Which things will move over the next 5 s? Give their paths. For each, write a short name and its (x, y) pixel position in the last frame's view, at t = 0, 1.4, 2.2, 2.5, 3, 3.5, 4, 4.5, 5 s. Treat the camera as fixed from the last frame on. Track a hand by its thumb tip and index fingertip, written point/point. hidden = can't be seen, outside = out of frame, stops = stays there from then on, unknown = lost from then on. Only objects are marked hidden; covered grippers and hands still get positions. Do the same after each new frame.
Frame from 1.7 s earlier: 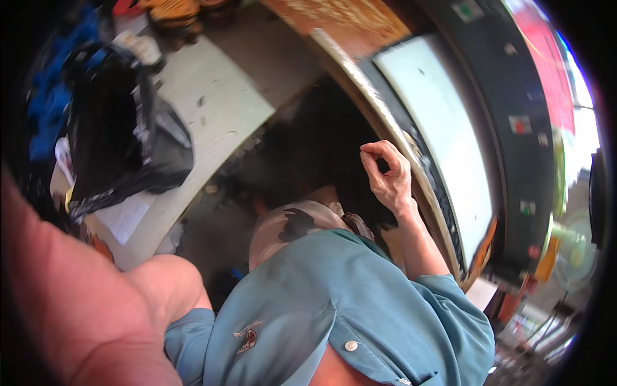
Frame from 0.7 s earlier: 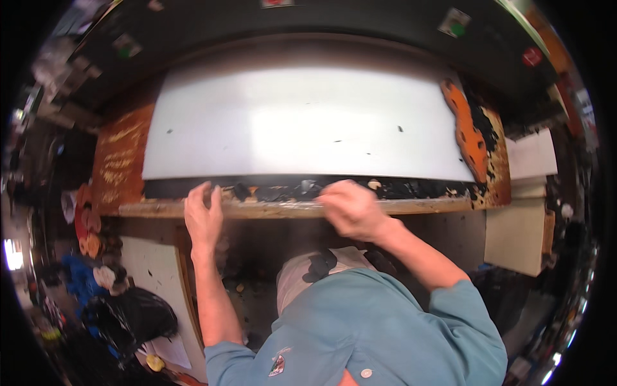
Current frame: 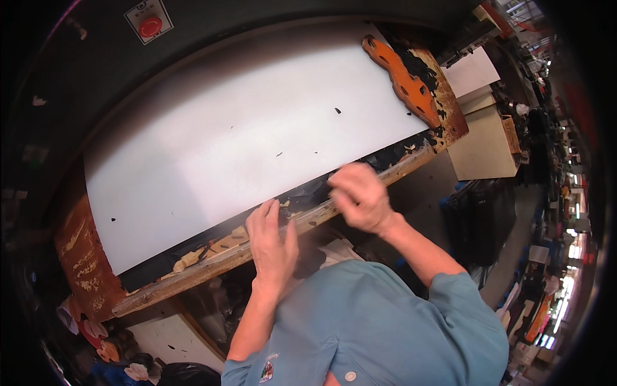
bunch of black leather scraps: (308, 196) (317, 193) (313, 192) (315, 192) (366, 152) (419, 69) (390, 79) (422, 100) (407, 99)
left hand: (292, 221)/(280, 199) (323, 212)/(303, 184) (320, 209)/(305, 186) (315, 207)/(302, 189) (373, 168)/(361, 148) (434, 87)/(416, 72) (372, 111)/(370, 87) (378, 112)/(376, 90) (449, 144)/(441, 118)
right hand: (339, 192)/(340, 180) (328, 180)/(335, 175) (327, 172)/(330, 186) (332, 173)/(332, 184) (382, 137)/(372, 137) (430, 75)/(424, 76) (376, 39)/(369, 32) (409, 66)/(403, 60) (390, 66)/(381, 60)

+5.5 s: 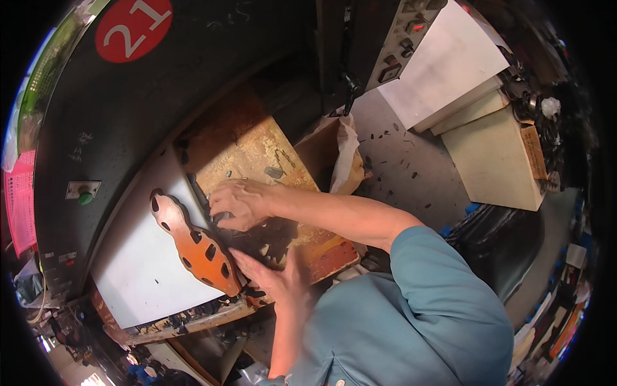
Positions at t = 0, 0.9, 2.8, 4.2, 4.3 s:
orange shoe-pattern cutting die: (195, 245) (195, 245) (195, 245) (278, 207) (277, 209)
bunch of black leather scraps: (262, 238) (292, 165) hidden hidden hidden
left hand: (292, 248)/(235, 249) (317, 170)/(268, 148) (346, 188)/(319, 161) (202, 161)/(193, 148) (209, 159)/(200, 144)
right hand: (222, 225)/(216, 212) (267, 139)/(259, 136) (309, 129)/(298, 121) (297, 254)/(297, 217) (296, 254)/(297, 217)

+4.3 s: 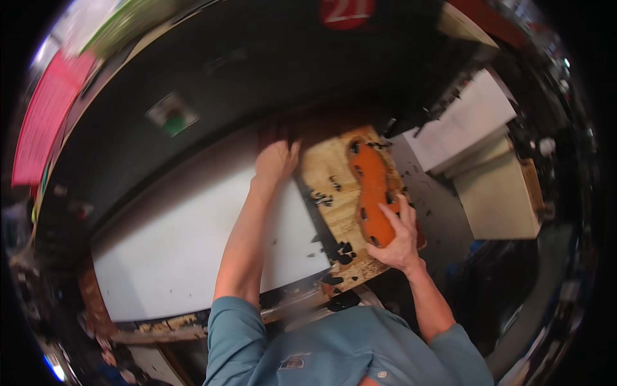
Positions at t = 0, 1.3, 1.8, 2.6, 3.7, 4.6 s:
left hand: (298, 148)/(287, 134) (440, 296)/(438, 294) (462, 327)/(463, 324) (526, 244)/(529, 237) (530, 236)/(530, 232) (529, 235)/(529, 233)
right hand: (372, 242)/(381, 206) (406, 315)/(407, 310) (456, 333)/(457, 330) (501, 306)/(503, 306) (531, 252)/(534, 254) (531, 270)/(531, 273)

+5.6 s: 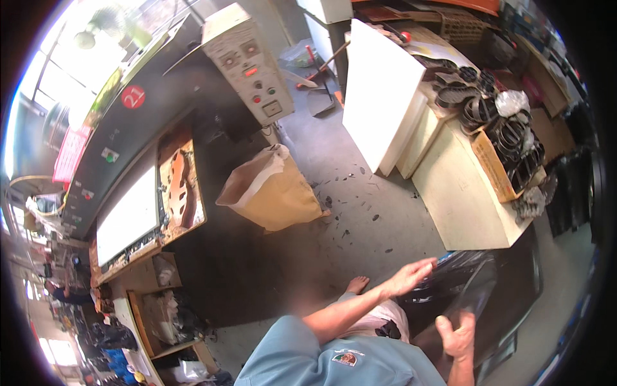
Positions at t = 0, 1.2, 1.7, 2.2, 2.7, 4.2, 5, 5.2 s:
large black leather sheet: (468, 294) (387, 252) (348, 263) (297, 181) (143, 318) (154, 236) (153, 224) (160, 219)
left hand: (429, 268)/(434, 260) (291, 230)/(304, 235) (330, 244)/(322, 224) outside/(163, 374) (109, 334)/(105, 326) (115, 268)/(116, 266) (115, 221)/(116, 223) (114, 202)/(113, 204)
right hand: (438, 319)/(446, 325) (520, 333)/(522, 312) (428, 364)/(423, 366) (391, 279)/(376, 274) (222, 305)/(228, 295) (168, 254)/(178, 247) (155, 196)/(162, 191) (154, 171)/(169, 160)

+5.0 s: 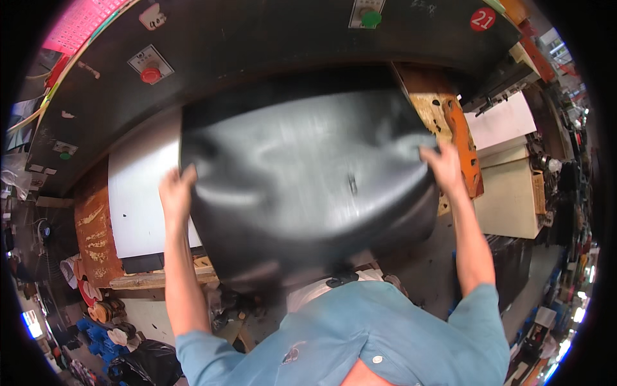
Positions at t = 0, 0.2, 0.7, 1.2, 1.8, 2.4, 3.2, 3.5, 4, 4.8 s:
orange shoe-pattern cutting die: (465, 147) (465, 147) (465, 147) (465, 147) (455, 139) (466, 144) (212, 152) (207, 150) (217, 163) (222, 215)
large black leather sheet: (308, 179) (308, 171) (301, 151) (279, 134) (309, 144) (300, 151) stops
left hand: (191, 166)/(187, 169) (184, 121)/(174, 126) (203, 126)/(184, 119) (313, 160)/(316, 159) (339, 196)/(369, 176) (234, 179)/(222, 160) (181, 189)/(186, 173) (182, 192)/(187, 175) (213, 234)/(220, 233) (241, 228)/(235, 240)
right hand: (422, 148)/(420, 141) (395, 100)/(408, 95) (390, 92)/(393, 89) (368, 146)/(369, 120) (447, 171)/(467, 141) (484, 163)/(463, 150) (223, 196)/(219, 153) (210, 191)/(209, 151) (239, 223)/(229, 169) (404, 131)/(403, 135)

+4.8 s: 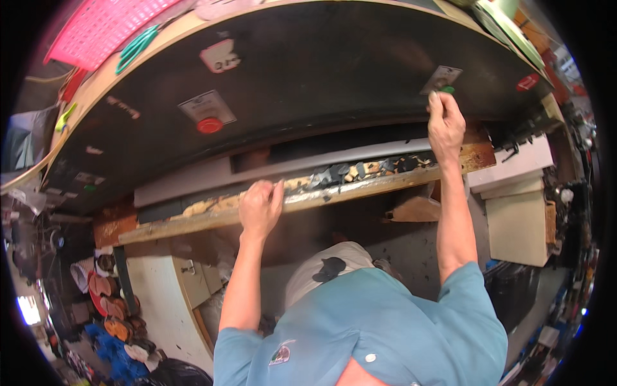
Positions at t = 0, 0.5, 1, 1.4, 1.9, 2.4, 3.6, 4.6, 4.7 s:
orange shoe-pattern cutting die: (251, 159) (251, 159) (251, 159) (251, 159) (278, 199) (322, 207) (368, 196) (334, 193) (334, 193)
black cut-out leather shoe upper: hidden hidden hidden hidden hidden (289, 211) (289, 184) (275, 214) (278, 206)
left hand: (280, 183)/(272, 195) (295, 175)/(288, 184) (304, 177)/(295, 182) (320, 217)/(310, 220) (283, 260)/(279, 245) (290, 249)/(278, 233) (288, 220)/(297, 219) (277, 249)/(287, 243) (279, 247)/(293, 239)
right hand: (431, 97)/(430, 103) (394, 156)/(396, 159) (392, 146)/(394, 142) (318, 149)/(322, 125) (289, 225)/(294, 186) (344, 217)/(326, 180) (367, 141)/(358, 152) (308, 243)/(297, 227) (302, 250)/(290, 230)

